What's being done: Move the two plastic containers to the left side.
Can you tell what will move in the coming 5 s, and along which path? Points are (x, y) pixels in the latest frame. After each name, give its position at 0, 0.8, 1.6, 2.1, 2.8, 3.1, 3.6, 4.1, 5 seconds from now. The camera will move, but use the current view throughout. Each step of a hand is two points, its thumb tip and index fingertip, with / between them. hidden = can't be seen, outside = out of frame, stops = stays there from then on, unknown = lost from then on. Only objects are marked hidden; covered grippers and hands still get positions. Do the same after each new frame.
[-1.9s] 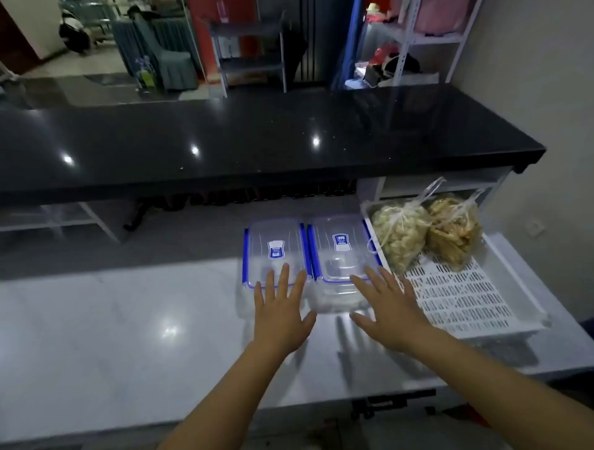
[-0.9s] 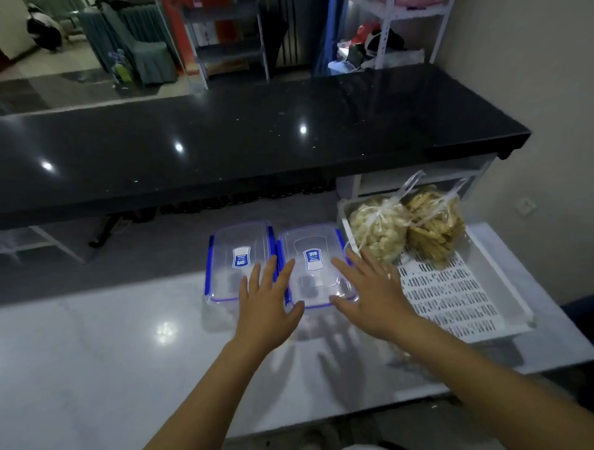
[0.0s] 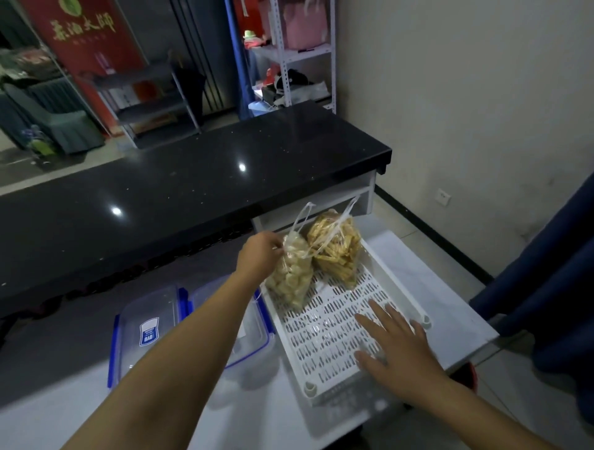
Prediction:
plastic bag of white food chunks: (292, 270) (352, 348) (340, 338) (345, 318) (343, 321) (341, 315) (339, 322) (339, 318) (338, 309)
left hand: (284, 249)/(284, 251) (339, 317)/(334, 310) (328, 320)/(327, 316) (313, 315)/(313, 311) (323, 293)/(324, 288) (317, 293)/(318, 287) (313, 304)/(313, 290) (291, 292)/(291, 283) (241, 272)/(249, 256)
right hand: (354, 346)/(355, 308) (350, 321)/(336, 309) (341, 312)/(335, 308) (367, 292)/(363, 290) (332, 289)/(332, 287) (353, 273)/(350, 270) (354, 297)/(340, 280) (372, 267)/(364, 265) (383, 214)/(377, 207)

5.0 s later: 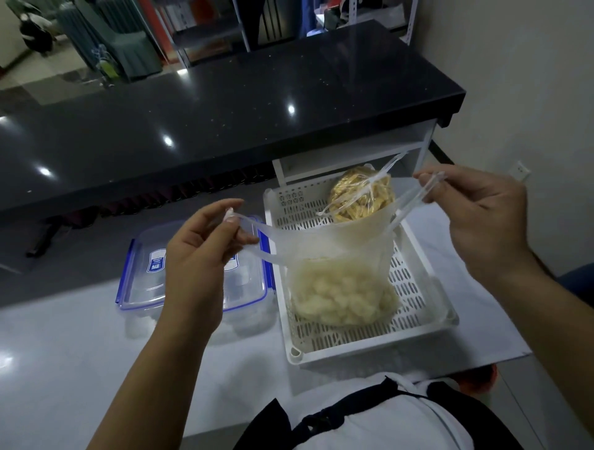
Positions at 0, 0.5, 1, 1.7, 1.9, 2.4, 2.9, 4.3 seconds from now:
plastic bag of white food chunks: (342, 283) (345, 282) (368, 292) stops
plastic bag of yellow sticks: (361, 196) (361, 196) (361, 196) (361, 196) (361, 196) (364, 213) (347, 211) (344, 216)
left hand: (230, 219)/(241, 202) (211, 207)/(221, 168) (257, 265)/(266, 196) (239, 179)/(275, 179) (329, 173)/(332, 167) (369, 179)/(374, 175) (324, 189)/(328, 182) (322, 182)/(325, 174)
right hand: (425, 176)/(419, 165) (473, 164)/(409, 159) (528, 192)/(435, 194) (513, 165)/(454, 188) (410, 182)/(404, 176) (370, 190)/(374, 182) (367, 204)/(364, 203) (354, 185)/(360, 189)

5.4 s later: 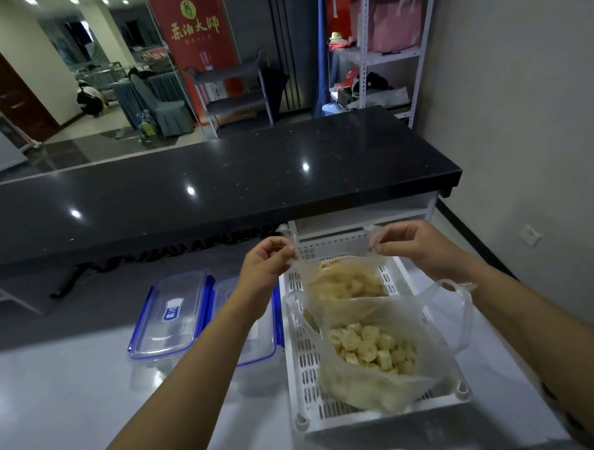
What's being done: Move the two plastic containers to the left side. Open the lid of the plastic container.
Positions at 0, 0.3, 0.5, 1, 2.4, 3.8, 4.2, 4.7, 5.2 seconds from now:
plastic bag of yellow sticks: (343, 278) (344, 277) (343, 276) (344, 273) (348, 257) (341, 260) stops
clear plastic container with blue latches: (170, 328) (170, 328) (170, 328) (170, 328) (170, 328) (170, 328) (170, 328) (71, 426) (115, 416)
clear lid with blue rim: (172, 310) (172, 310) (172, 310) (172, 310) (172, 310) (172, 310) (172, 310) (81, 406) (122, 396)
left hand: (292, 251)/(295, 248) (288, 248)/(303, 241) (312, 250)/(311, 240) (283, 217)/(285, 202) (285, 178)/(293, 168) (161, 382)/(137, 341) (136, 391)/(129, 344) outside/(13, 437) (43, 427)/(54, 403)
right hand: (373, 248)/(367, 246) (378, 236)/(375, 237) (377, 229)/(376, 234) (388, 194)/(386, 206) (404, 158)/(391, 157) (165, 393)/(167, 337) (142, 388)/(157, 335) outside/(63, 420) (110, 424)/(126, 402)

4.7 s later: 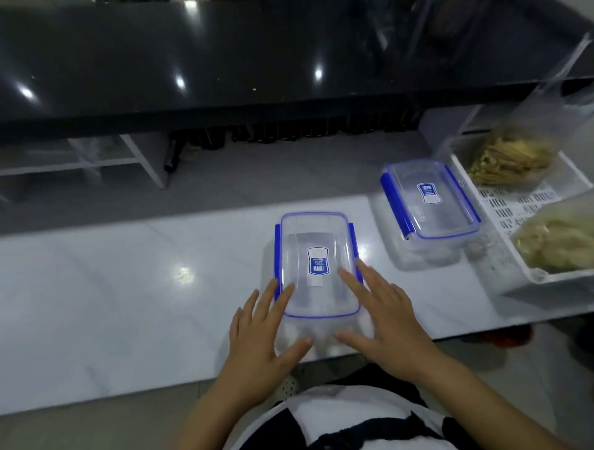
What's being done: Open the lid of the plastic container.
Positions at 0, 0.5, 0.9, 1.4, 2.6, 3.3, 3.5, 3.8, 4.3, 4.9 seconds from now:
clear plastic container with blue latches: (317, 278) (318, 278) (318, 278) (310, 257) (310, 257) (310, 257) (310, 257) (310, 257) (301, 250) (241, 252)
clear lid with blue rim: (317, 263) (319, 262) (318, 263) (317, 263) (200, 246) (107, 279) (99, 280) stops
left hand: (310, 334)/(290, 281) (277, 281)/(273, 262) (267, 282)/(263, 259) (307, 328)/(285, 260) (198, 306)/(166, 245) (81, 335)/(63, 283) (78, 337)/(50, 276) (126, 292)/(127, 242) (269, 241)/(269, 236) (197, 251)/(195, 246)
right hand: (336, 328)/(342, 268) (355, 277)/(354, 262) (364, 279)/(357, 264) (326, 326)/(338, 259) (215, 302)/(220, 234) (95, 328)/(108, 279) (89, 330)/(103, 275) (207, 258)/(240, 219) (334, 225)/(334, 216) (259, 233)/(266, 213)

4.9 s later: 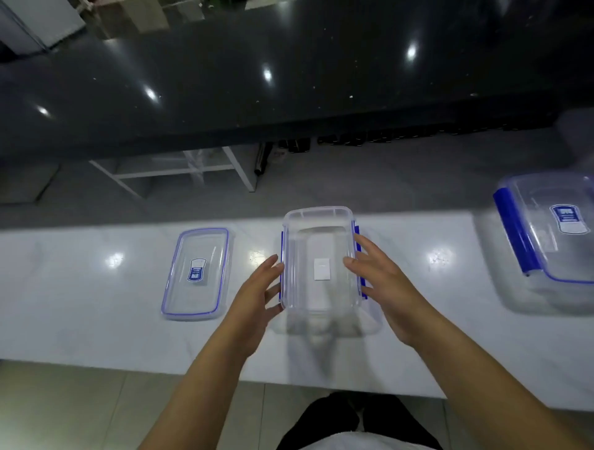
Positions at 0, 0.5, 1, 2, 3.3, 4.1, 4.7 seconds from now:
clear plastic container with blue latches: (552, 238) (552, 238) (538, 250) (477, 314) (470, 257) stops
clear lid with blue rim: (562, 221) (562, 221) (552, 233) (481, 298) (477, 245) (294, 248) (197, 269)
left hand: (282, 266)/(279, 257) (340, 266)/(316, 220) (518, 266)/(499, 239) (454, 344)/(443, 317) (491, 312)/(459, 253) (290, 328)/(256, 266) (171, 323)/(164, 277)
right hand: (344, 256)/(352, 231) (439, 270)/(461, 229) (532, 282)/(560, 243) (566, 343)/(559, 316) (517, 315)/(527, 254) (309, 320)/(317, 256) (188, 317)/(203, 273)

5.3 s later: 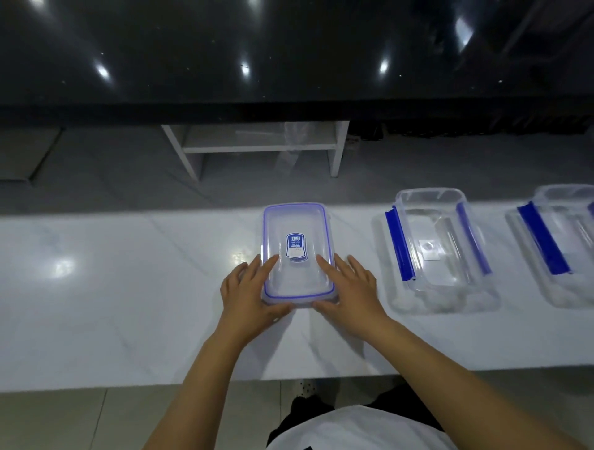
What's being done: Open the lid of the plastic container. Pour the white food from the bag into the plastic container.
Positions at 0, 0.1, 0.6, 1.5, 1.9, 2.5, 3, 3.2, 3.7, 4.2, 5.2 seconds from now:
clear lid with blue rim: (296, 250) (296, 245) (297, 236) stops
left hand: (296, 302)/(271, 254) (295, 296)/(271, 249) (376, 298)/(355, 233) outside outside outside outside outside outside outside (579, 195)/(557, 159)
right hand: (308, 297)/(320, 252) (308, 292)/(319, 248) (390, 292)/(411, 240) outside outside outside outside outside outside outside outside

